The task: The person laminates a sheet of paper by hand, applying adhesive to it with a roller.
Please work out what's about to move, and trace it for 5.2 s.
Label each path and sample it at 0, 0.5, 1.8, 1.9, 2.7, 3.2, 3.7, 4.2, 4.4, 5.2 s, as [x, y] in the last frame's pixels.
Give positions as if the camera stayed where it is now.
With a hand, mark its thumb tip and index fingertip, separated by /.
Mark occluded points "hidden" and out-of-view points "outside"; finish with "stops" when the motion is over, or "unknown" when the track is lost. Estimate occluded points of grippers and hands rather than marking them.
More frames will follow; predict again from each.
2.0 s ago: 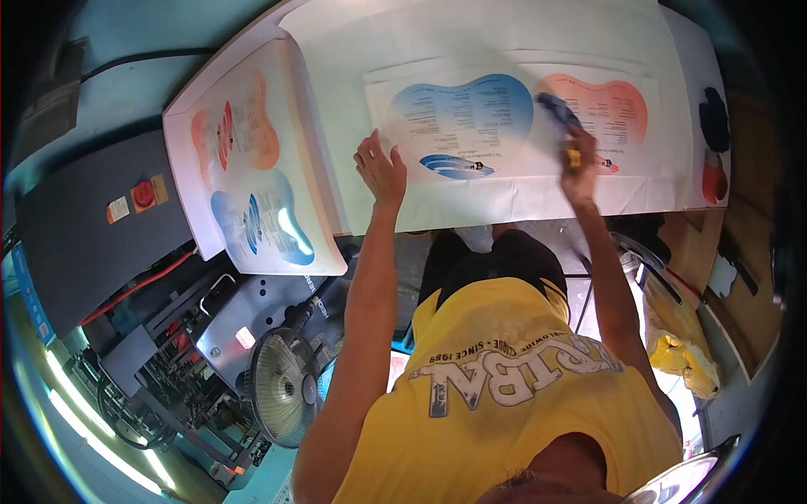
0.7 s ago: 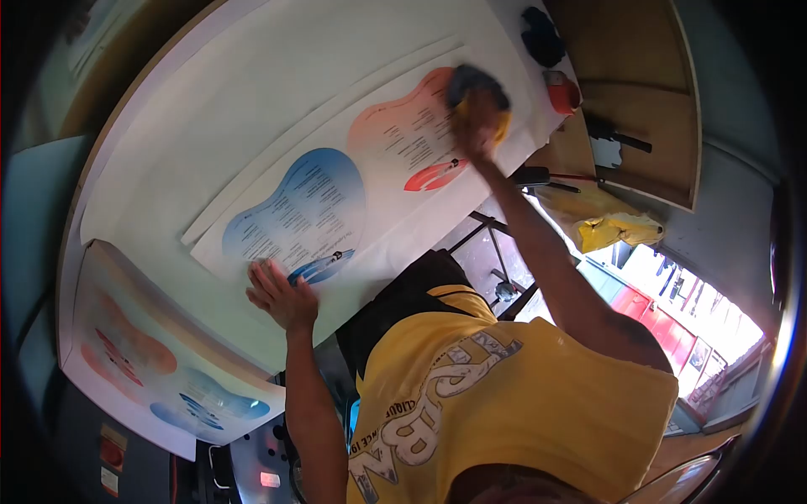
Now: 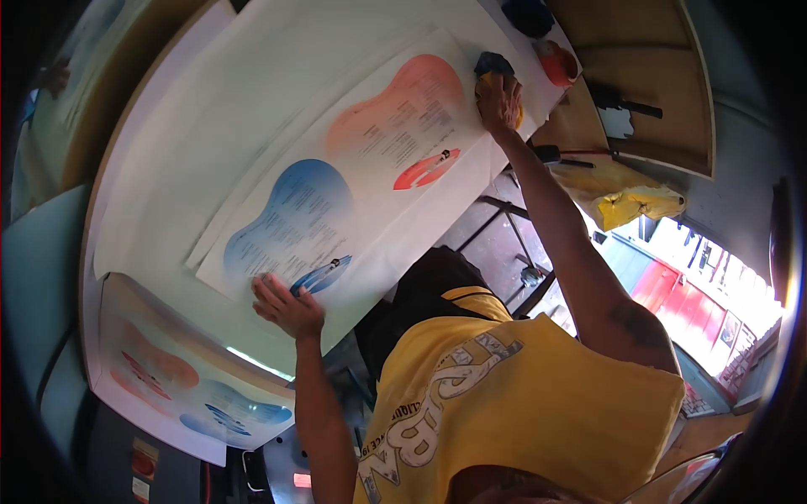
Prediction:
dark blue and yellow cloth: [497, 86] [305, 235] [435, 67] [412, 87] [303, 189] [258, 247] [315, 206] [206, 270] [265, 274] [277, 320]
left hand: [302, 288]/[268, 276] [300, 287]/[267, 275] [300, 289]/[265, 277] [299, 289]/[264, 278] [304, 291]/[264, 281] [331, 277]/[311, 272] [354, 265]/[335, 266] [355, 267]/[337, 271] stops
right hand: [482, 89]/[492, 71] [303, 272]/[277, 252] [409, 69]/[420, 43] [389, 92]/[394, 63] [297, 213]/[273, 190] [266, 270]/[236, 262] [340, 221]/[304, 226] [222, 283]/[197, 288] [288, 278]/[266, 289] [294, 321]/[288, 338]

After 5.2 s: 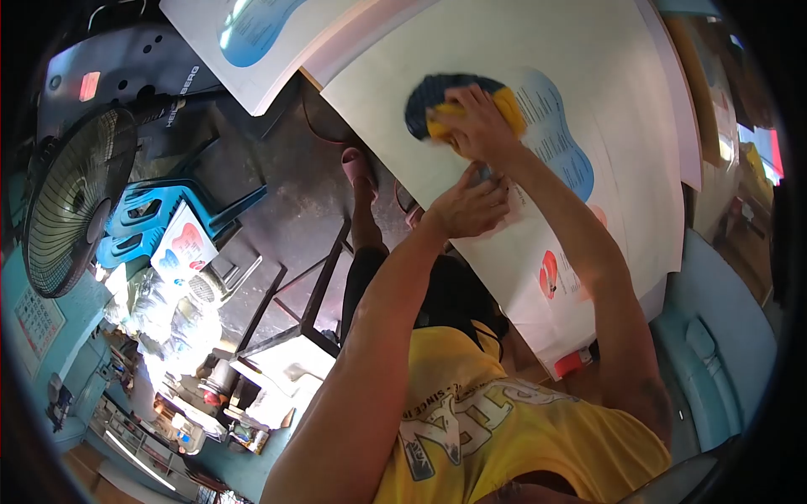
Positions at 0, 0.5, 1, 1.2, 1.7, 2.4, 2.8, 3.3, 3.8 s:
dark blue and yellow cloth: [463, 108] [473, 84] [564, 43] [554, 48] [529, 64] [453, 123] [488, 178] [561, 291] [579, 329]
left hand: [497, 215]/[500, 203] [498, 213]/[502, 199] [499, 215]/[506, 199] [500, 217]/[506, 198] [467, 200]/[490, 192] [547, 94]/[559, 88] [519, 117]/[543, 106] [526, 127]/[553, 106] [524, 132]/[557, 111]
right hand: [449, 127]/[430, 111] [446, 94]/[447, 74] [543, 29]/[553, 10] [531, 38]/[543, 18] [505, 56]/[523, 39] [428, 95]/[443, 89] [474, 150]/[501, 152] [559, 274]/[577, 282] [583, 316]/[592, 326]

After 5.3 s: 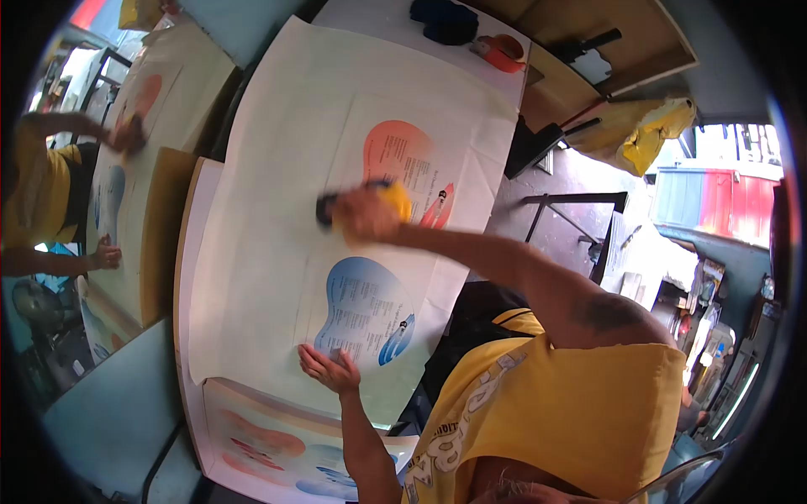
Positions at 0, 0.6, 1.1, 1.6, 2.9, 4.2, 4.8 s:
dark blue and yellow cloth: [364, 208] [456, 123] [417, 244] [455, 133] [334, 347] [466, 115] [469, 156]
left hand: [341, 350]/[305, 346] [343, 348]/[308, 343] [341, 350]/[306, 347] [340, 349]/[303, 346] [323, 366]/[292, 362] [333, 350]/[307, 342] [332, 358]/[301, 366]
right hand: [350, 220]/[333, 210] [437, 134]/[435, 103] [405, 259]/[392, 235] [431, 140]/[433, 114] [333, 374]/[311, 361] [453, 122]/[443, 100] [473, 133]/[470, 140]

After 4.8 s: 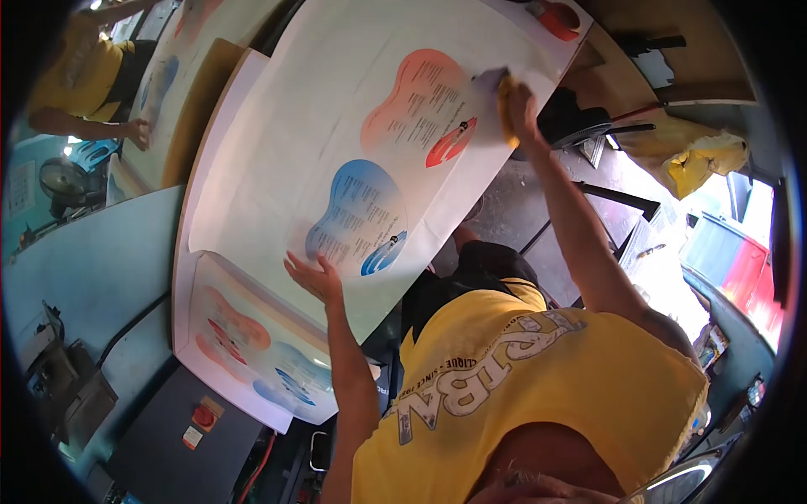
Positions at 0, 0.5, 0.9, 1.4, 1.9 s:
dark blue and yellow cloth: [502, 101] [359, 268] [332, 265] [335, 195] [446, 20]
left hand: [318, 254]/[287, 252] [361, 294]/[335, 285] [363, 299]/[341, 291] [367, 299]/[340, 287] [366, 293]/[337, 277]
right hand: [509, 80]/[507, 87] [365, 271]/[351, 256] [334, 278]/[308, 273] [329, 217]/[307, 206] [432, 21]/[427, 6]

